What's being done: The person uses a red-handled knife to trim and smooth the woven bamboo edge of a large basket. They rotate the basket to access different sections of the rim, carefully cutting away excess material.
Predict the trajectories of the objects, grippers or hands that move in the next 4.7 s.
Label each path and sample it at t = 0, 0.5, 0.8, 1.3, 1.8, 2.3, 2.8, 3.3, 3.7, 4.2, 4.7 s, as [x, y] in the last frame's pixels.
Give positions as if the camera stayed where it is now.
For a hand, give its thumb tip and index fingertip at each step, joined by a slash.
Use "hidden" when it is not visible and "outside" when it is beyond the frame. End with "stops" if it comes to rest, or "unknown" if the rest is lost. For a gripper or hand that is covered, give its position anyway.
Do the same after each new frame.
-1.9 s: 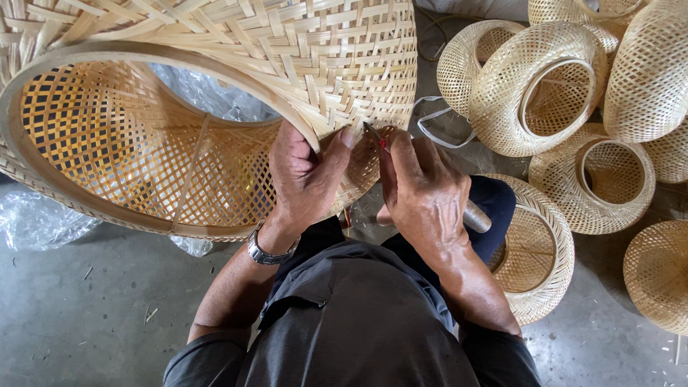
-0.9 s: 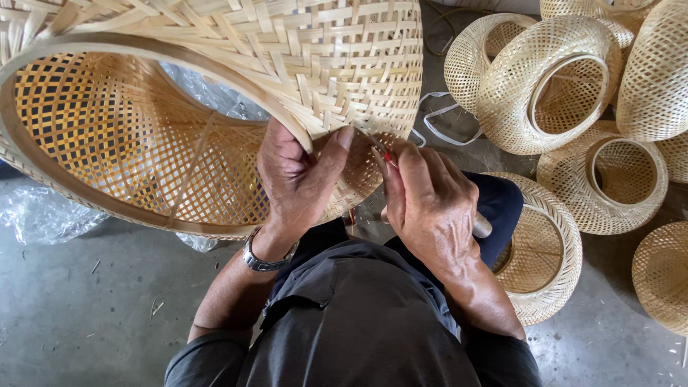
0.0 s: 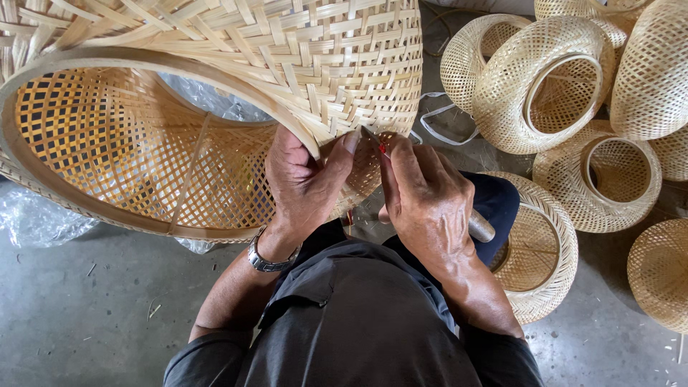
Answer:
large woven bamboo basket: [204, 104] [207, 108] [203, 101] [207, 95] [208, 98] [208, 101] [206, 87] [202, 81] [202, 87] [203, 91] [198, 92]
red-handled knife: [384, 149] [386, 145] [384, 147] [393, 155] [392, 149] [393, 144] [404, 156] [412, 149] [403, 150] [394, 139] [403, 150]
left hand: [350, 138]/[334, 114] [351, 139]/[335, 116] [337, 133]/[322, 117] [345, 127]/[331, 103] [352, 132]/[336, 102] [353, 131]/[332, 99] [334, 113]/[324, 98] [342, 113]/[329, 88] [350, 122]/[335, 95] [356, 128]/[340, 97] [355, 124]/[340, 100]
right hand: [387, 160]/[396, 144] [384, 154]/[394, 140] [379, 153]/[393, 147] [392, 157]/[400, 138] [394, 157]/[405, 139] [394, 155]/[404, 135] [403, 150]/[405, 136] [407, 154]/[408, 139] [406, 158]/[409, 147] [398, 151]/[405, 135] [395, 168]/[399, 130]

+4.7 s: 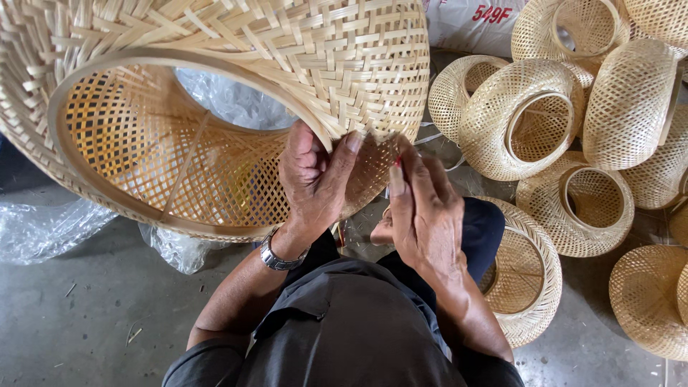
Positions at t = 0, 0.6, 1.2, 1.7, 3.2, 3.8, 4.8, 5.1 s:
large woven bamboo basket: [210, 105] [207, 111] [209, 112] [202, 104] [212, 107] [210, 110] [253, 91] [246, 90]
red-handled knife: [398, 162] [383, 167] [380, 164] hidden [379, 197] [385, 195] [457, 147] [449, 153]
left hand: [353, 138]/[340, 117] [355, 142]/[343, 122] [358, 140]/[345, 122] [346, 128]/[331, 109] [331, 135]/[343, 131] [344, 143]/[347, 137] [320, 69]/[329, 59] [342, 78]/[333, 47]
right hand: [390, 179]/[395, 144] [375, 177]/[398, 126] [374, 168]/[392, 121] [429, 149]/[438, 113] [358, 179]/[373, 140] [351, 184]/[376, 146] [401, 151]/[448, 90] [397, 156]/[444, 97]

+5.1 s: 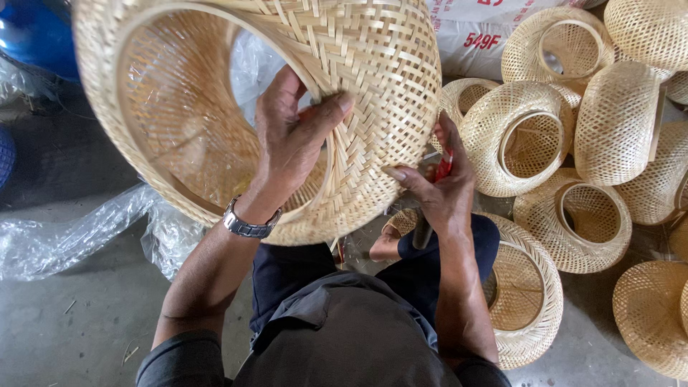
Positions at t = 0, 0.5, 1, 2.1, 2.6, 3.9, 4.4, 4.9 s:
large woven bamboo basket: [256, 105] [212, 92] [208, 99] [205, 105] [204, 110] [209, 112] [208, 108] [203, 99]
red-handled knife: [443, 168] [412, 168] [411, 175] [419, 183] [415, 170] [395, 180] [452, 160] [406, 168]
left hand: [343, 96]/[335, 69] [326, 119]/[323, 114] [323, 117]/[300, 81] [317, 120]/[315, 114] [325, 126]/[325, 121] [337, 148]/[338, 134] [329, 144]/[327, 132] [327, 121]/[324, 118]
right hand: [394, 169]/[438, 116] [368, 176]/[408, 119] [373, 184]/[402, 133] [428, 169]/[427, 142] [417, 170]/[412, 151] [352, 174]/[373, 140] [403, 151]/[437, 114] [364, 169]/[403, 120]

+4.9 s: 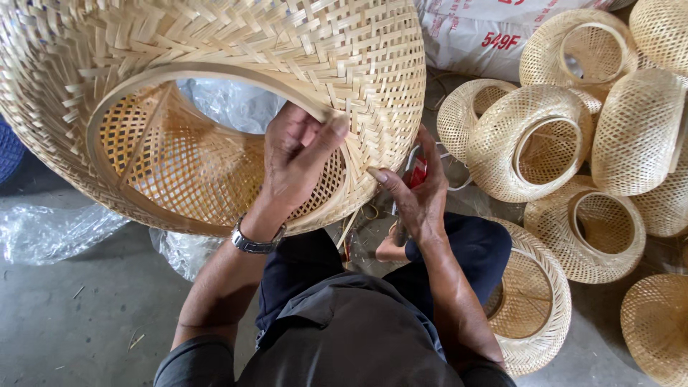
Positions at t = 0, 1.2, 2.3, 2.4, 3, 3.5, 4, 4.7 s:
large woven bamboo basket: [212, 99] [214, 98] [243, 94] [245, 93] [227, 80] [237, 79] [212, 102] [204, 98]
red-handled knife: [417, 172] [415, 184] [431, 181] [431, 181] [435, 178] [446, 181] [407, 216] [401, 199]
left hand: [340, 124]/[336, 121] [344, 118]/[334, 98] [277, 78]/[290, 28] [298, 70]/[306, 30] [318, 108]/[319, 88] [357, 115]/[339, 91] [332, 94]/[309, 69] [326, 99]/[304, 79]
right hand: [374, 172]/[415, 123] [374, 184]/[412, 135] [391, 180]/[437, 126] [393, 178]/[434, 128] [433, 165]/[422, 166] [436, 176]/[423, 166] [410, 196]/[393, 191] [393, 197]/[394, 189]

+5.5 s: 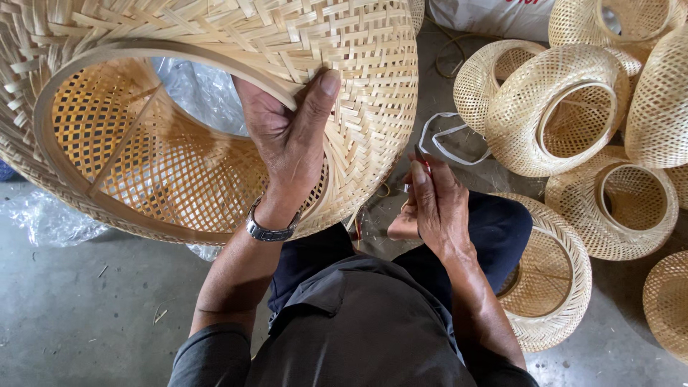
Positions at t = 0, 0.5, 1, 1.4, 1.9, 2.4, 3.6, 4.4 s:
large woven bamboo basket: [201, 102] [213, 106] [209, 110] [206, 103] [208, 102] [213, 108] stops
red-handled knife: [426, 169] [422, 173] [395, 181] [401, 181] [405, 175] [396, 175] stops
left hand: [325, 82]/[275, 44] [352, 122]/[317, 89] [351, 111]/[316, 82] [340, 101]/[311, 83] [353, 119]/[314, 78] [360, 125]/[327, 91] [364, 142]/[337, 111] [362, 144]/[332, 110]
right hand: [419, 169]/[417, 147] [416, 171]/[418, 160] [395, 187]/[396, 168] [402, 189]/[402, 165] [401, 181]/[407, 166] [395, 183]/[399, 164] [403, 180]/[410, 160] [400, 181]/[404, 161]

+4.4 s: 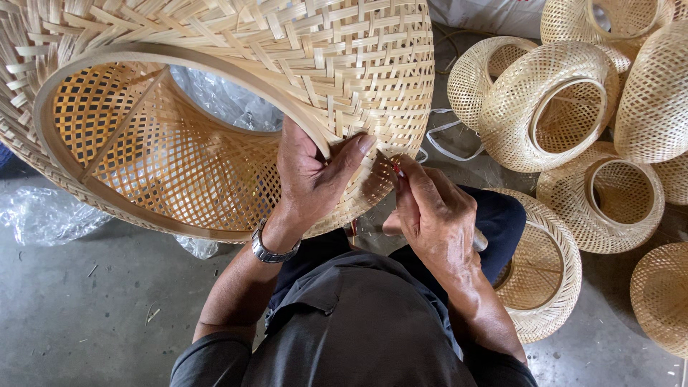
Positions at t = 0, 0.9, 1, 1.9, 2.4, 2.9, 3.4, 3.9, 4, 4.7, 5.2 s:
red-handled knife: [398, 168] [399, 165] [399, 165] [398, 169] [398, 169] [397, 170] [394, 173] [402, 161] stops
left hand: [364, 139]/[334, 104] [362, 136]/[330, 101] [359, 135]/[328, 101] [359, 142]/[333, 109] [360, 143]/[335, 109] [355, 146]/[330, 112] [337, 134]/[325, 106] [345, 138]/[332, 113] [345, 135]/[336, 113] [352, 126]/[328, 101] [359, 133]/[340, 111]
right hand: [403, 178]/[407, 157] [399, 167]/[411, 148] [400, 167]/[412, 148] [402, 173]/[408, 154] [403, 172]/[411, 154] [397, 169]/[408, 150] [396, 176]/[405, 158] [407, 166]/[411, 149] stops

